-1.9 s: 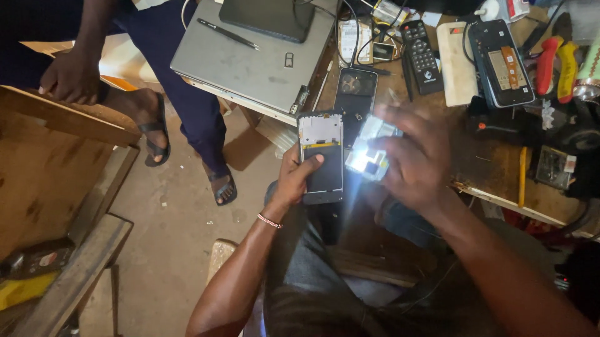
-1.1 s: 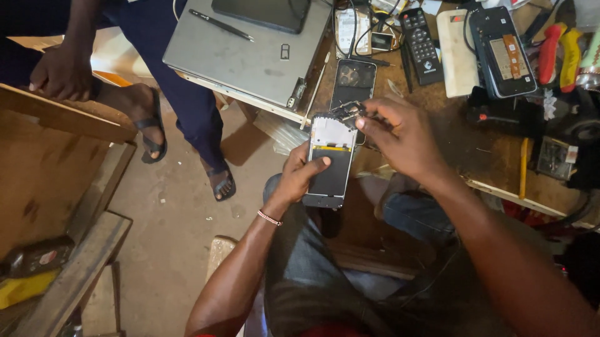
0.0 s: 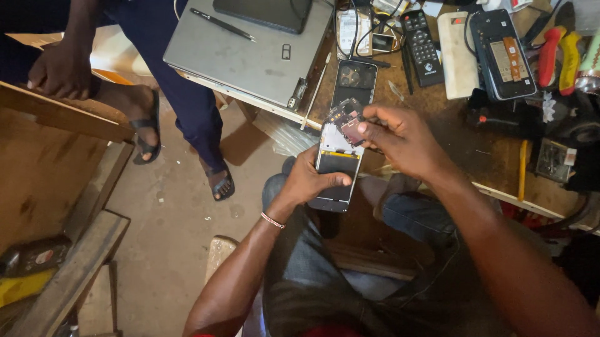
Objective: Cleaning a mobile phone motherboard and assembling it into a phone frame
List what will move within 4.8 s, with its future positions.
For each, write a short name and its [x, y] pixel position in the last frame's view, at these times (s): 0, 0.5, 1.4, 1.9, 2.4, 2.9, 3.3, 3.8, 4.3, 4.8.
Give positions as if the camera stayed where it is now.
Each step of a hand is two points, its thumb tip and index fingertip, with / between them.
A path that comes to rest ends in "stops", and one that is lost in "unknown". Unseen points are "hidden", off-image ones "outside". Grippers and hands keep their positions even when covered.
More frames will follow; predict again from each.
open phone frame with battery: [337, 167] [338, 169] [338, 170] [337, 171] [337, 170] [331, 170] [328, 168] stops
phone motherboard: [349, 122] [347, 137] [344, 140] [344, 141] [345, 140] [336, 141] [334, 139] [331, 134] stops
black tweezers: [407, 71] [407, 71] [407, 71] [407, 71] [407, 71] [407, 71] [407, 71] [410, 67] [414, 77] [419, 88]
left hand: [350, 182]/[343, 155] [351, 183]/[345, 154] [349, 186]/[344, 153] [353, 182]/[349, 149] [348, 166]/[346, 155] [329, 144]/[326, 162] [319, 145]/[316, 160] [320, 140]/[314, 159] [318, 140]/[308, 158] [324, 143]/[304, 161]
right hand: [362, 129]/[361, 118] [358, 136]/[351, 125] [355, 139]/[351, 128] [357, 137]/[351, 129] [357, 138]/[352, 126] [352, 135]/[346, 121] [378, 119]/[378, 118] [415, 86]/[412, 75] [409, 85]/[413, 78] [434, 60]/[442, 62]

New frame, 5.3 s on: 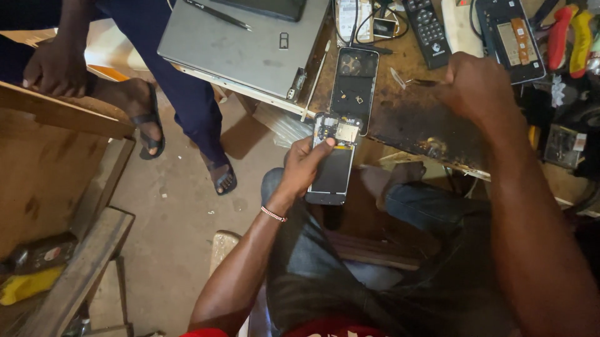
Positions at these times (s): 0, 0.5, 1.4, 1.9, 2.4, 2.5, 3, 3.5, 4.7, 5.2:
black tweezers: [427, 83] hidden hidden hidden hidden hidden hidden hidden [413, 61] [414, 65]
right hand: [438, 87]/[452, 84] [398, 100]/[392, 97] [345, 146]/[347, 138] [343, 148]/[344, 142] [346, 152]/[338, 137] [348, 151]/[340, 136] [348, 150]/[340, 136] [349, 152]/[342, 139] [423, 79]/[412, 57] [407, 77]/[405, 65]

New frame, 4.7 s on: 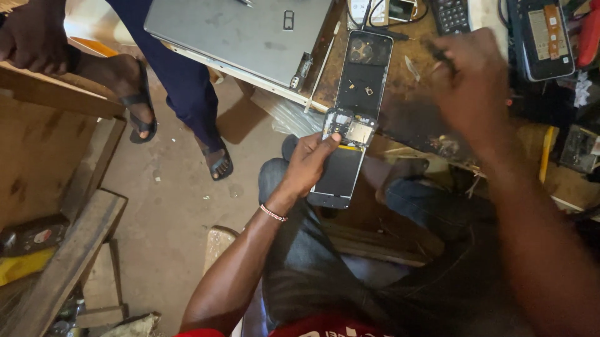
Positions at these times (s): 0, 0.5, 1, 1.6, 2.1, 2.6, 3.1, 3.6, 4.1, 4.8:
phone motherboard: [352, 129] [347, 126] [343, 124] [343, 123] [342, 122] [343, 122] [342, 122] [344, 127] [354, 135] [353, 137]
left hand: [338, 136]/[337, 151] [334, 132]/[323, 151] [317, 123]/[330, 132] [327, 124]/[340, 134] [321, 124]/[336, 134] [328, 131]/[332, 146] [334, 125]/[331, 147] [341, 124]/[335, 149] [346, 143]/[336, 163] [348, 144]/[334, 164]
right hand: [446, 74]/[437, 48] [426, 69]/[425, 55] [371, 121]/[360, 109] [366, 120]/[357, 113] [368, 123]/[364, 107] [372, 121]/[367, 107] [374, 121]/[367, 102] [370, 118]/[364, 107] [358, 123]/[353, 116] [355, 125]/[354, 120]

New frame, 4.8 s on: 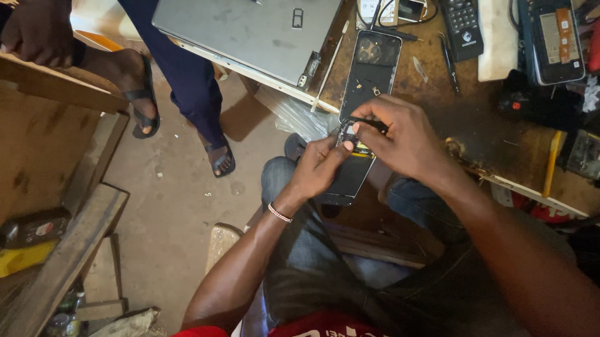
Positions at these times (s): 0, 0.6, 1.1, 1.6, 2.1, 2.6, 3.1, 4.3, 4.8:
open phone frame with battery: [352, 164] [350, 165] [347, 166] [346, 166] [344, 166] [342, 167] [359, 180] [359, 295] [360, 314]
phone motherboard: [356, 137] [355, 138] [352, 136] [352, 137] [349, 137] [351, 136] [370, 154] [372, 273] [374, 281]
left hand: [351, 144]/[336, 164] [353, 141]/[346, 160] [348, 140]/[342, 159] [347, 141]/[344, 159] [341, 141]/[343, 156] [343, 143]/[331, 161] [350, 155]/[341, 171] [357, 271]/[366, 276] [356, 277]/[365, 287]
right hand: [359, 124]/[358, 120] [354, 127]/[356, 115] [352, 126]/[352, 116] [353, 129]/[352, 118] [348, 129]/[350, 119] [354, 148]/[352, 119] [431, 164]/[433, 152] [375, 317]/[379, 297] outside/[371, 319]

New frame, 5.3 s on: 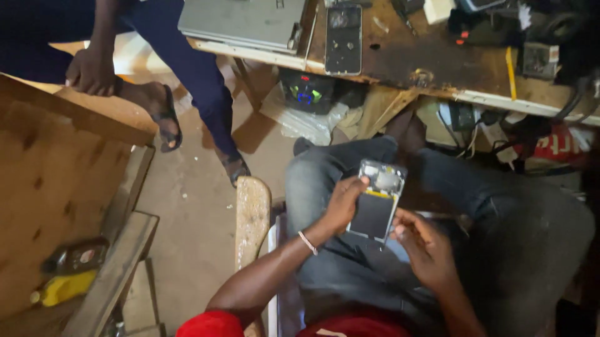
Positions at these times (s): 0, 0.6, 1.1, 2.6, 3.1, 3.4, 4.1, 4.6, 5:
open phone frame with battery: [376, 203] [373, 202] [372, 201] [368, 198] [368, 199] [368, 199] [339, 183] [251, 134] [254, 149]
phone motherboard: [382, 178] [378, 176] [377, 174] [373, 173] [373, 174] [373, 174] [340, 159] [230, 109] [235, 124]
left hand: [367, 178]/[374, 188] [364, 177]/[376, 181] [363, 176]/[375, 182] [359, 176]/[369, 184] [360, 175]/[370, 182] [360, 174]/[372, 180] [325, 171]/[330, 166] [224, 119]/[242, 111] [224, 133]/[236, 126]
right hand: [400, 230]/[393, 213] [390, 247]/[386, 230] [386, 252]/[381, 236] [374, 250]/[367, 235] [372, 250]/[366, 235] [367, 252]/[361, 238] [577, 192]/[569, 187] [459, 116]/[453, 113] [432, 96]/[428, 94]

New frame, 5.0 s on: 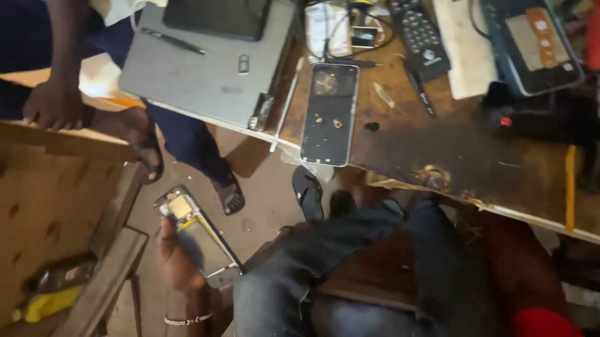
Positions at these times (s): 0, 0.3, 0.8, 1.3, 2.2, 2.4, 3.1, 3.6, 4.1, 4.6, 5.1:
open phone frame with battery: [198, 237] [200, 238] [190, 228] outside outside outside outside outside outside outside outside
phone motherboard: [176, 206] [177, 207] [164, 203] outside outside outside outside outside outside outside outside
left hand: [160, 220]/[178, 208] [165, 217]/[185, 205] [157, 224]/[177, 211] outside outside outside outside outside outside outside outside
right hand: [447, 142]/[443, 139] [442, 138]/[439, 136] [483, 236]/[478, 231] outside outside outside outside outside outside outside outside

